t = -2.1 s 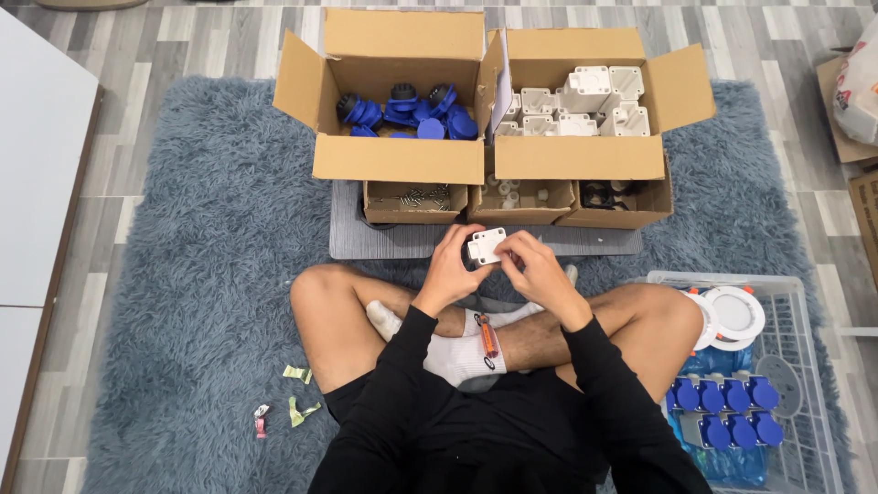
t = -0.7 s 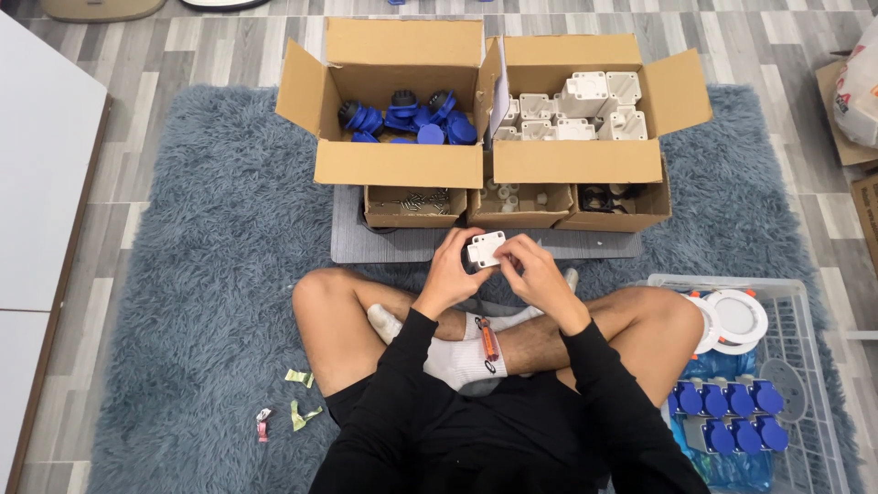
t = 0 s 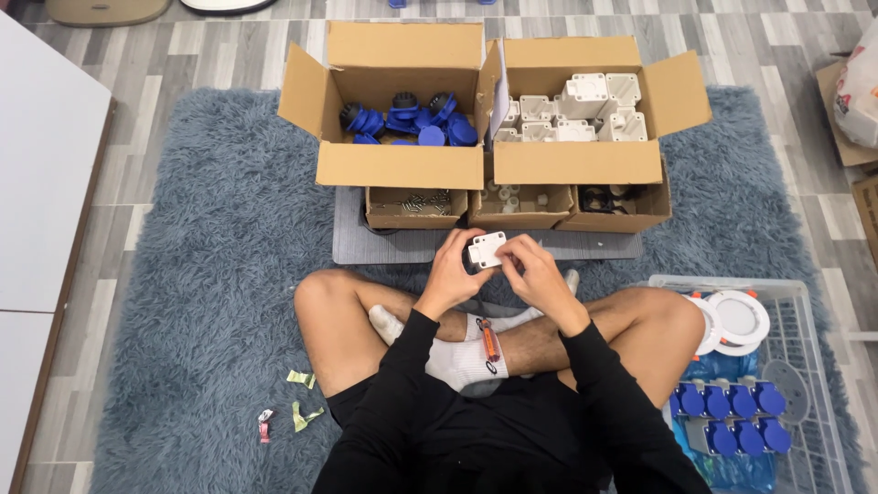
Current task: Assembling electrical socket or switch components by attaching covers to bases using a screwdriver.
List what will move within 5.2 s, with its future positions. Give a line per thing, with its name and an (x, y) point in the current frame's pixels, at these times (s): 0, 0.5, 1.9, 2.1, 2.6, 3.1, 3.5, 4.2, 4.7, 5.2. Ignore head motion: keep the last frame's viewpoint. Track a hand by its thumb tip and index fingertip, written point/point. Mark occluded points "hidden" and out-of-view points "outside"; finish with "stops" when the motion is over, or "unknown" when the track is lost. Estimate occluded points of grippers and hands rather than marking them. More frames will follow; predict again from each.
right hand: (506, 256)/(498, 256) (506, 258)/(497, 257) (503, 260)/(498, 259) (504, 260)/(497, 259) (509, 256)/(502, 255) (536, 249)/(529, 248) stops

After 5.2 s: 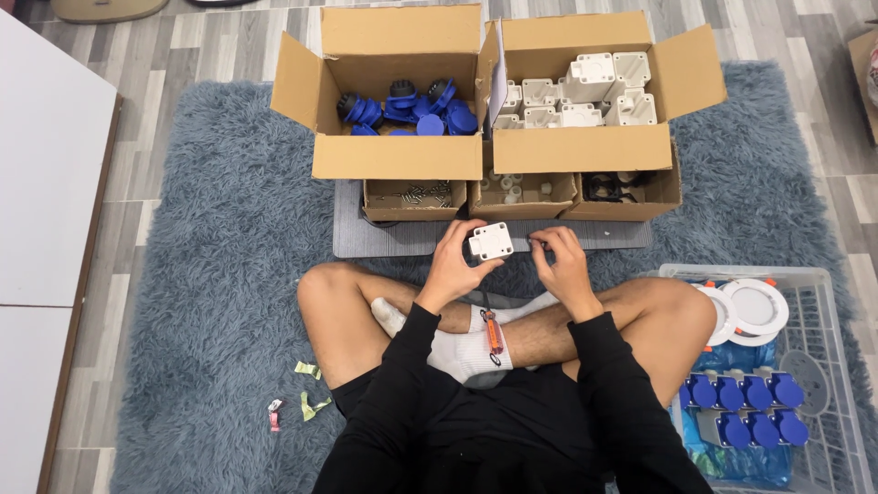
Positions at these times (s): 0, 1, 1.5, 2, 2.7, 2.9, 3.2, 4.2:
white square socket base: (491, 242) (491, 241) (491, 242) (490, 241) (489, 241) (488, 241) (486, 241) (494, 292)
left hand: (502, 264)/(486, 223) (502, 265)/(486, 223) (501, 265)/(486, 224) (501, 265)/(485, 224) (501, 265)/(486, 224) (500, 265)/(486, 225) (500, 263)/(484, 227) (500, 319)/(491, 264)
right hand: (536, 241)/(531, 237) (535, 240)/(531, 237) (535, 240)/(530, 237) (535, 240)/(531, 238) (530, 242)/(530, 241) (534, 241)/(533, 241) (534, 242)/(535, 243) (497, 297)/(493, 271)

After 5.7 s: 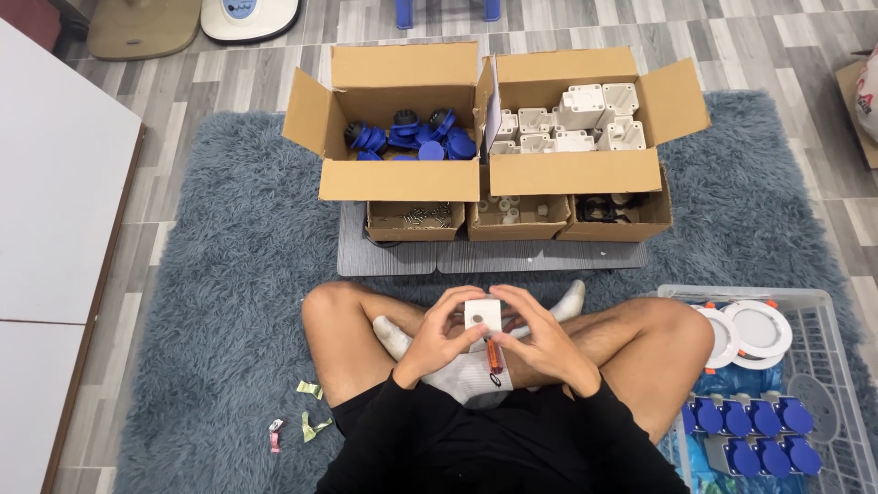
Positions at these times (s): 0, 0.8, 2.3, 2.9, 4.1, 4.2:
right hand: (491, 336)/(491, 293) (491, 337)/(487, 297) (495, 335)/(495, 291) (495, 327)/(492, 290) (504, 320)/(496, 289) (503, 330)/(499, 296)

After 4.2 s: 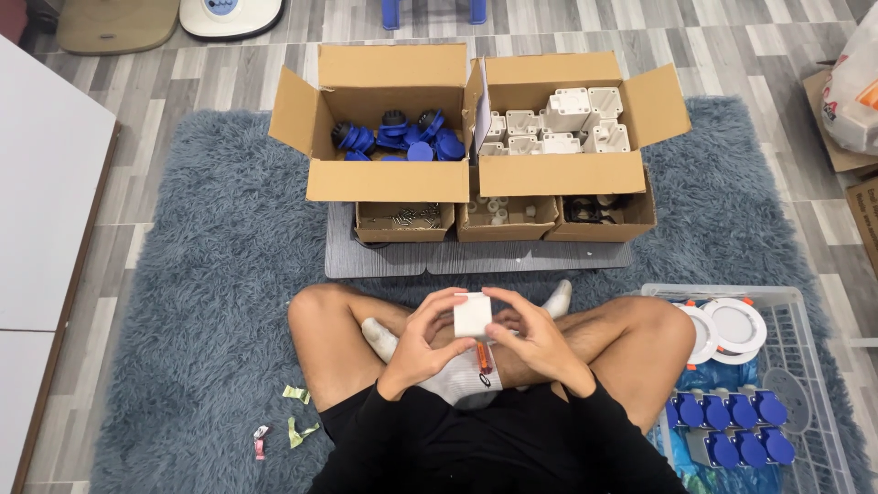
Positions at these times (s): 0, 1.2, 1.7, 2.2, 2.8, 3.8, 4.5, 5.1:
white square socket base: (472, 314) (475, 317) (471, 318) (468, 323) (471, 321) (482, 289) (570, 130) (573, 131)
left hand: (477, 344)/(468, 298) (474, 348)/(458, 285) (478, 350)/(469, 303) (466, 342)/(459, 304) (466, 341)/(458, 297) (462, 339)/(446, 291) (442, 336)/(440, 318) (442, 338)/(438, 323)
right hand: (492, 330)/(488, 296) (483, 339)/(482, 297) (486, 328)/(483, 296) (476, 347)/(475, 298) (481, 341)/(481, 293) (497, 302)/(490, 274) (555, 142)/(567, 121) (650, 219)/(669, 201)

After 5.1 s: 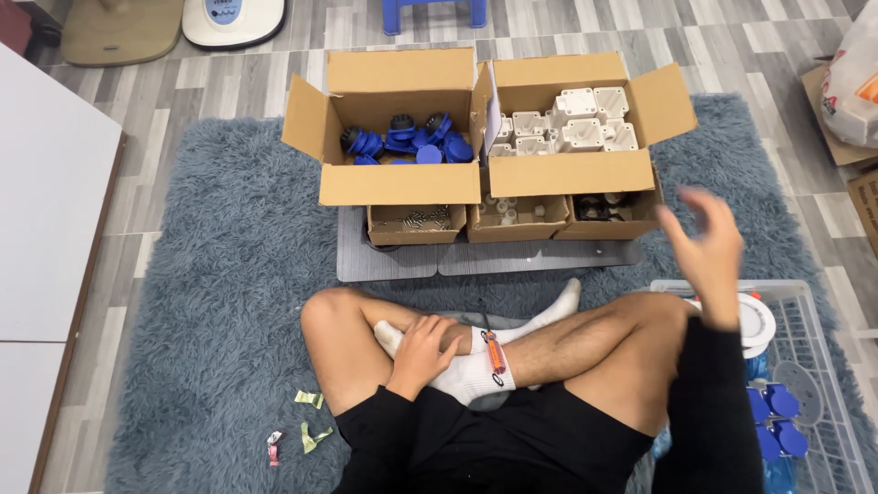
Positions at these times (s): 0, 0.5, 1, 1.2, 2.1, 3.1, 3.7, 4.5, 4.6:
assembled white socket with blue cap: (755, 445) (755, 445) (755, 445) (755, 445) (717, 339) (475, 239) stops
left hand: (458, 336)/(453, 322) (484, 343)/(480, 327) (488, 335)/(491, 323) (430, 285)/(430, 270) (470, 273)/(474, 265) (458, 261)/(465, 245) (476, 257)/(451, 259) (479, 259)/(457, 251) (465, 259)/(466, 240)
right hand: (662, 215)/(682, 196) (607, 352)/(624, 342) (637, 367)/(642, 356) (624, 282)/(628, 275) (693, 342)/(726, 333) (467, 275)/(467, 246) stops

